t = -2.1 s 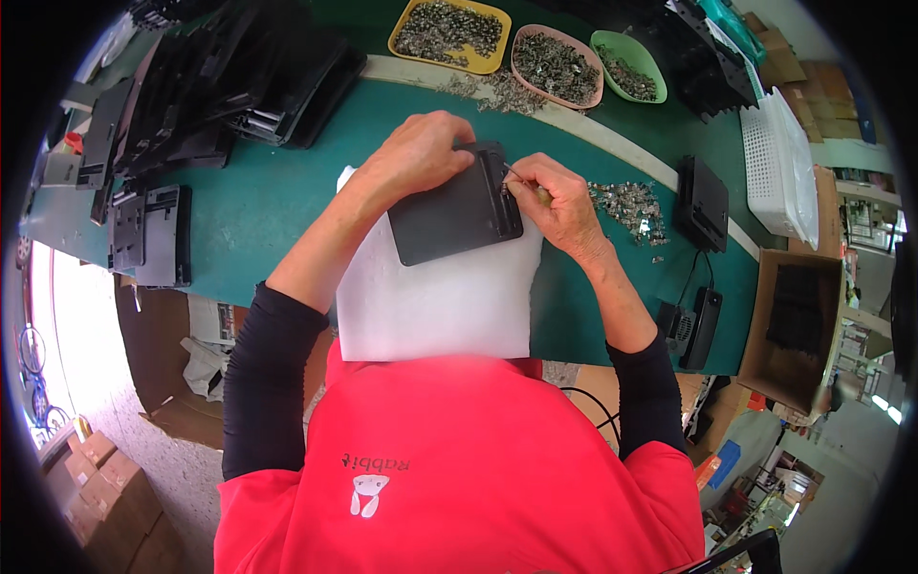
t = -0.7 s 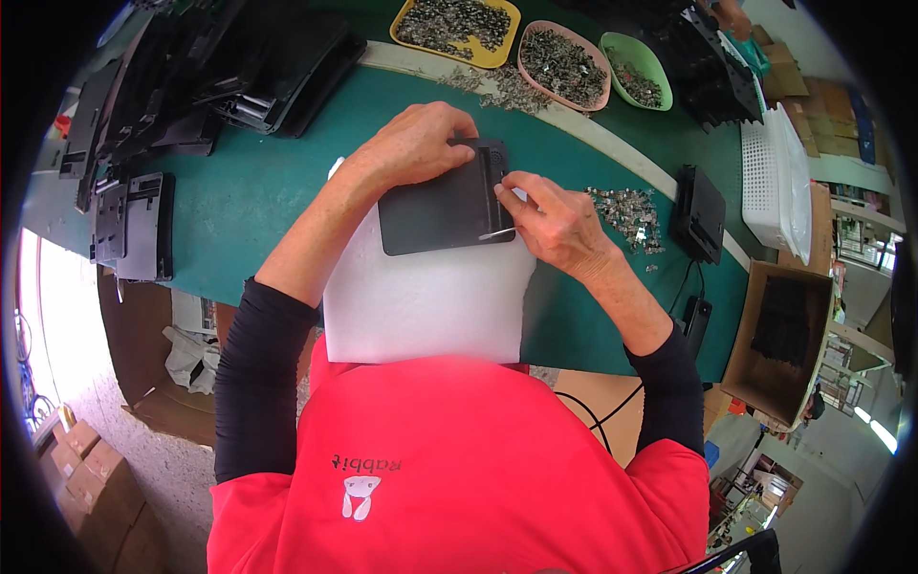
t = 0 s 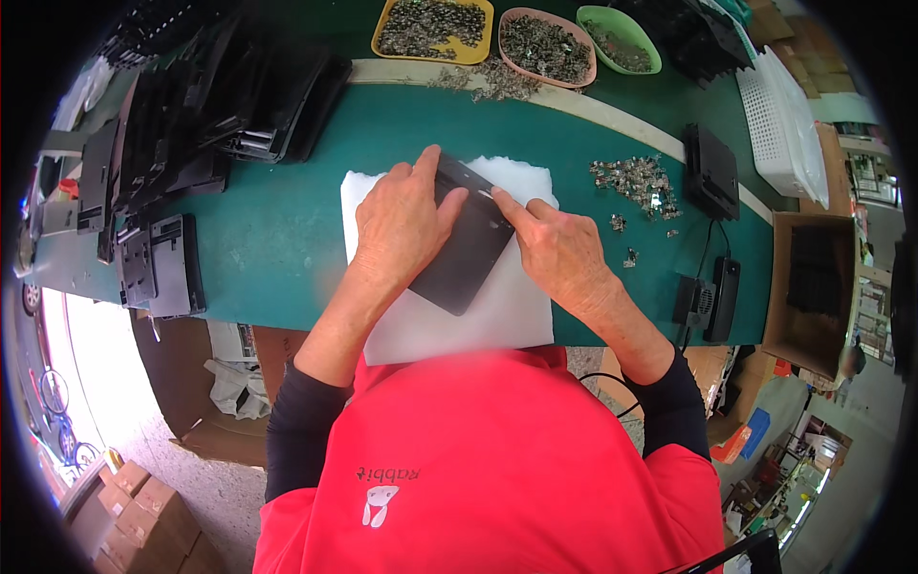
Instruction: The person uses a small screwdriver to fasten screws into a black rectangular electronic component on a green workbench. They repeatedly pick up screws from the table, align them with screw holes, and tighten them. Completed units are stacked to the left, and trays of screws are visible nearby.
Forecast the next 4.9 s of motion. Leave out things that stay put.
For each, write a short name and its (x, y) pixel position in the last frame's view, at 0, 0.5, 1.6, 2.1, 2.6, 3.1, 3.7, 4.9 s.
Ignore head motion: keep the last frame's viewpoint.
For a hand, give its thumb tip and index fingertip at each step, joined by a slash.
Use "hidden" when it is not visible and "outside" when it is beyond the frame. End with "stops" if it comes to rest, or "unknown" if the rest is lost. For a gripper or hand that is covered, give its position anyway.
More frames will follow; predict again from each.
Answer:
small yellow-handled screwdriver: (509, 210) (510, 211) (511, 209) (497, 196) (529, 207) (530, 211) (541, 197) (522, 168)
left hand: (457, 195)/(430, 154) (458, 195)/(434, 155) (459, 198)/(435, 156) (455, 194)/(430, 148) (403, 66)/(399, 67) (413, 51)/(412, 45) (425, 40)/(417, 41) (472, 182)/(477, 182)
right hand: (523, 231)/(502, 194) (525, 233)/(501, 195) (522, 230)/(502, 195) (520, 207)/(508, 204) (517, 207)/(520, 212) (516, 206)/(520, 211) (523, 189)/(524, 191) (488, 182)/(485, 184)

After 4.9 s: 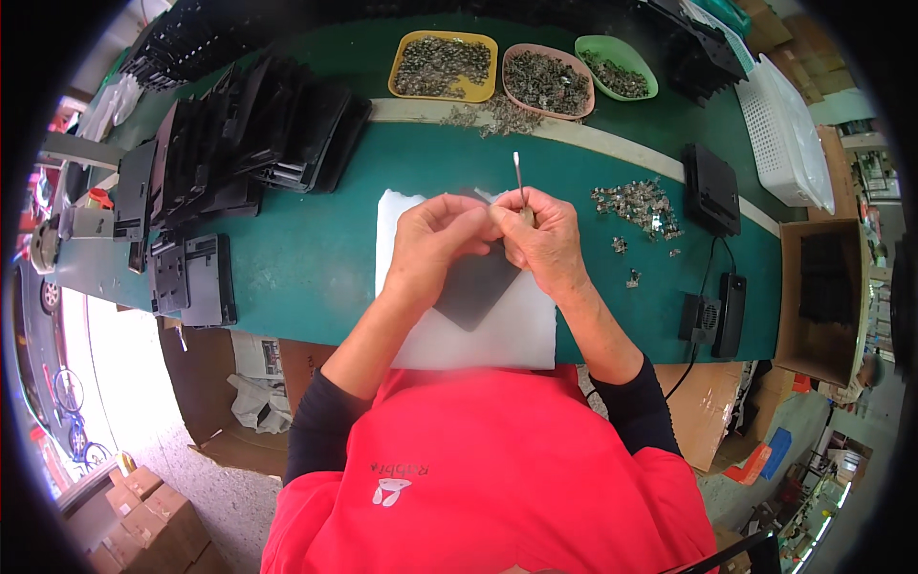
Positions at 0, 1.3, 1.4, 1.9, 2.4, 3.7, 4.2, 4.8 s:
small yellow-handled screwdriver: (524, 198) (513, 231) (513, 231) (533, 216) (487, 229) stops
left hand: (479, 212)/(485, 212) (446, 211)/(438, 211) (445, 212)/(438, 211) (447, 209)/(435, 205) (446, 210)/(447, 204) stops
right hand: (493, 211)/(492, 214) (510, 254)/(523, 237) (510, 254)/(523, 237) (525, 237)/(528, 222) (517, 248)/(489, 219) (511, 245)/(485, 213) stops

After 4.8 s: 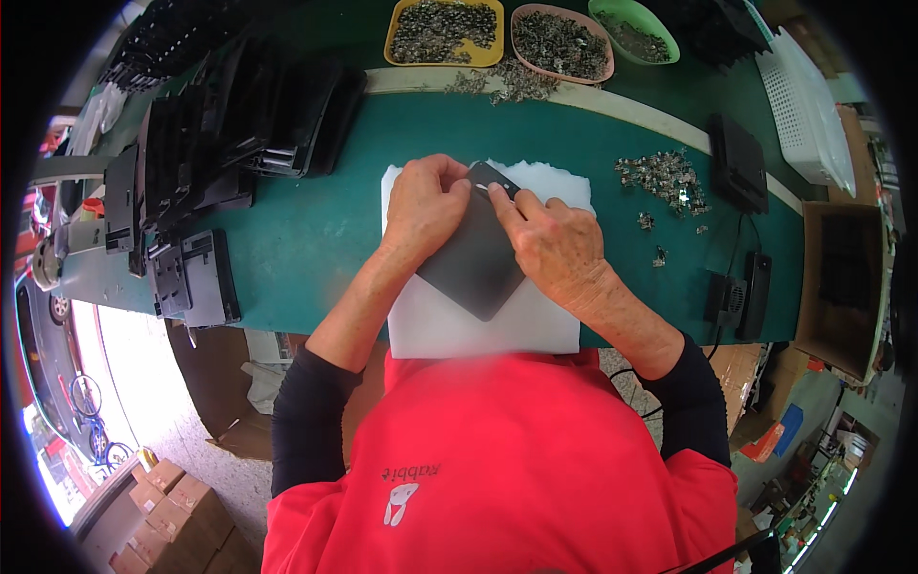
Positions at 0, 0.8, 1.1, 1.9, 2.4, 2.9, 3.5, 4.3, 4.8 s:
black rectangular plastic panel: (478, 241) (472, 223) (449, 217) (453, 209) stops
small yellow-handled screwdriver: (502, 201) (538, 188) (585, 208) (517, 253) (514, 259) (536, 181) (595, 224) (575, 173) (528, 113)
left hand: (460, 183)/(460, 181) (466, 161)/(459, 164) (481, 277)/(504, 255) (482, 256)/(487, 236) (477, 264)/(490, 245) (488, 230)/(489, 207) (494, 248)/(492, 209) (497, 255)/(500, 205) (513, 257)/(511, 204)
right hand: (524, 223)/(499, 189) (543, 201)/(533, 178) (584, 219)/(576, 211) (526, 262)/(529, 264) (525, 274)/(524, 270) (541, 197)/(527, 192) (562, 220)/(563, 201) (537, 177)/(538, 167) (500, 135)/(510, 139)

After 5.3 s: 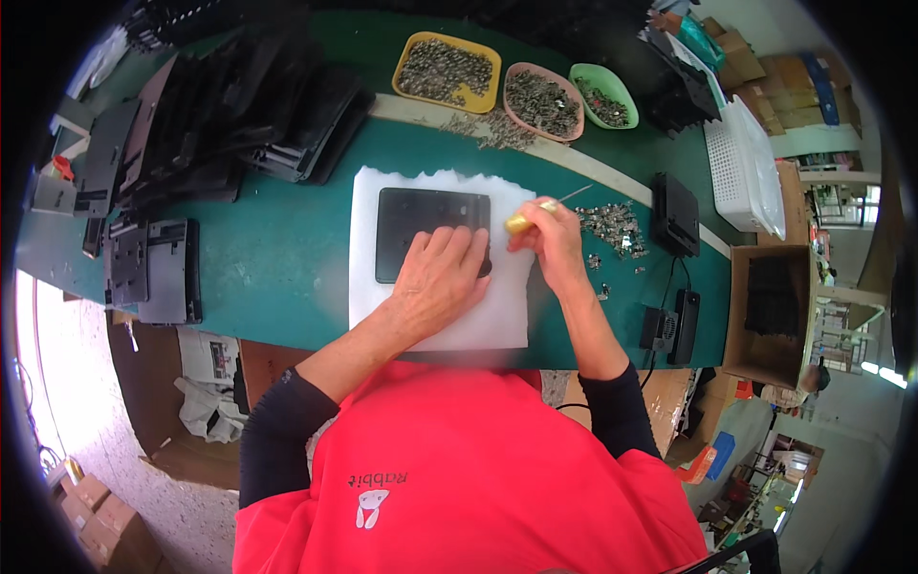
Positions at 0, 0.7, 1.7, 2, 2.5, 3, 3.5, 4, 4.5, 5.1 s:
black rectangular plastic panel: (433, 235) (462, 209) (722, 217) (727, 206) (702, 203) (682, 197) (680, 212) stops
black rectangular plastic panel: (169, 271) (169, 271) (169, 271) (169, 271) (169, 271) (169, 271) (174, 276) (184, 276) (320, 295) (476, 281)
small yellow-handled screwdriver: (546, 208) (516, 192) hidden hidden (686, 213) (659, 206) (650, 217) (620, 227) (612, 222) (601, 232)
white foam sheet: (440, 260) (440, 260) (440, 260) (440, 260) (440, 260) (440, 260) (440, 260) (440, 260) (440, 260) (458, 268)
left hand: (472, 279)/(480, 237) (445, 229)/(450, 225) (177, 245)/(155, 249) (138, 261)/(119, 250) (132, 260)/(99, 248) (120, 266)/(89, 258) (138, 254)/(110, 264) (212, 271)/(152, 252) (319, 328)/(280, 260) (460, 312)/(438, 259)
right hand: (524, 208)/(514, 219) (501, 202)/(496, 179) (755, 236)/(752, 228) (751, 226)/(758, 218) (690, 223)/(697, 214) (652, 206)/(664, 207) (646, 211)/(652, 201) (616, 225)/(620, 212) (606, 226)/(607, 224) (588, 233)/(590, 232)

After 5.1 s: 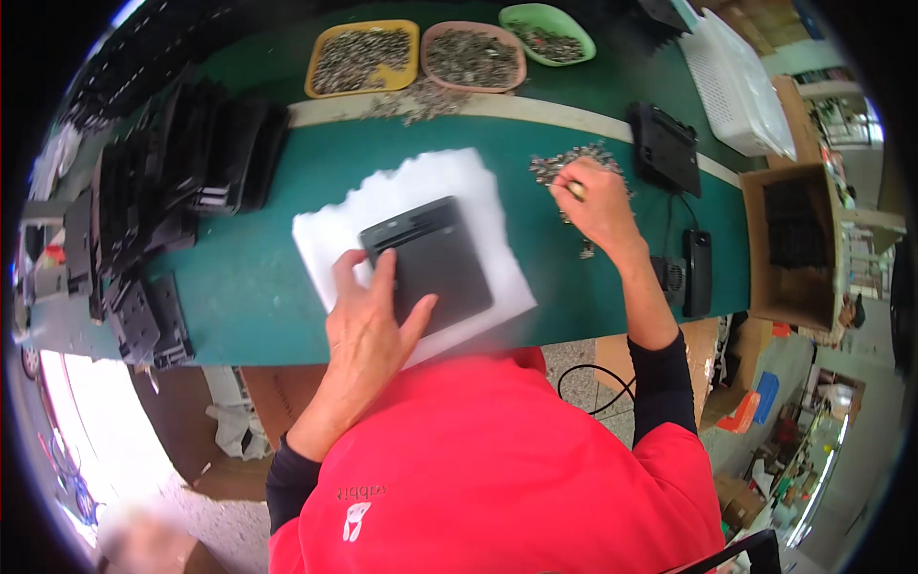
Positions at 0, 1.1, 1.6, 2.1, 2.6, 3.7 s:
small yellow-handled screwdriver: (571, 184) (482, 229) (502, 200) (479, 198) (488, 198) (448, 226)
white foam sheet: (413, 255) (413, 260) (413, 260) (413, 260) (413, 260) (395, 260)
small metal clip: hidden (442, 241) (477, 210) (469, 212) hidden hidden
left hand: (420, 302)/(384, 252) (435, 247)/(442, 250) (456, 272)/(439, 226) (461, 284)/(438, 232) (462, 283)/(438, 229) (433, 272)/(400, 219)
right hand: (556, 188)/(560, 186) (457, 248)/(457, 240) (481, 210)/(484, 221) (471, 210)/(485, 212) (469, 210)/(484, 215) (470, 256)/(449, 219)

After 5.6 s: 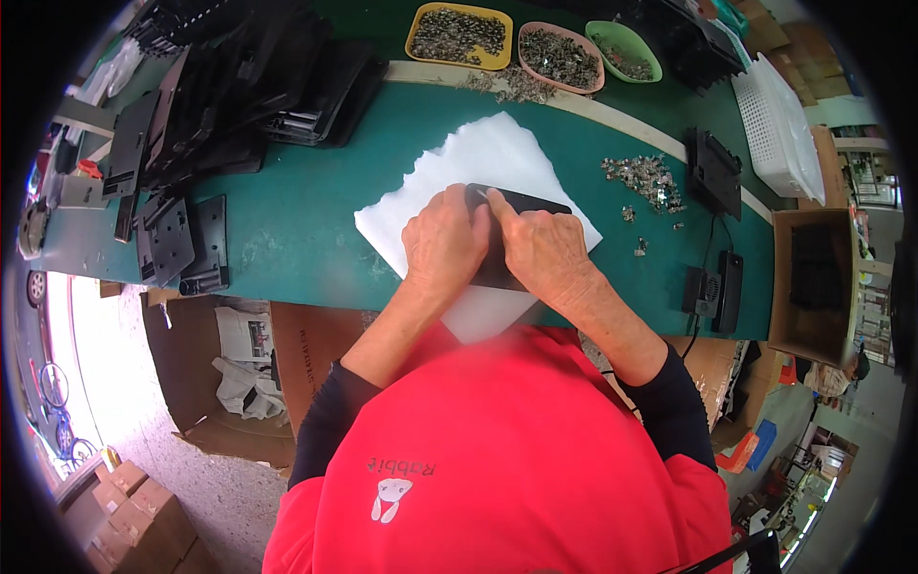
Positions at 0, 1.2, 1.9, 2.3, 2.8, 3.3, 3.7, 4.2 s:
black rectangular plastic panel: (508, 240) (513, 237) (513, 238) (511, 240) (518, 240) (514, 237) (491, 248) (491, 248)
small yellow-handled screwdriver: (499, 205) (505, 202) (507, 204) (511, 199) (528, 171) (543, 147) (554, 129) (536, 125)
left hand: (481, 210)/(460, 194) (486, 208)/(468, 196) (487, 210)/(467, 203) (489, 215)/(468, 199) (487, 212)/(474, 206) (481, 217)/(463, 202) (504, 115)/(490, 112) (506, 108)/(505, 113)
right hand: (513, 228)/(497, 196) (520, 223)/(508, 196) (527, 228)/(509, 193) (524, 211)/(512, 199) (510, 207)/(511, 208) (535, 170)/(539, 182) (536, 122)/(537, 122) (510, 122)/(508, 122)

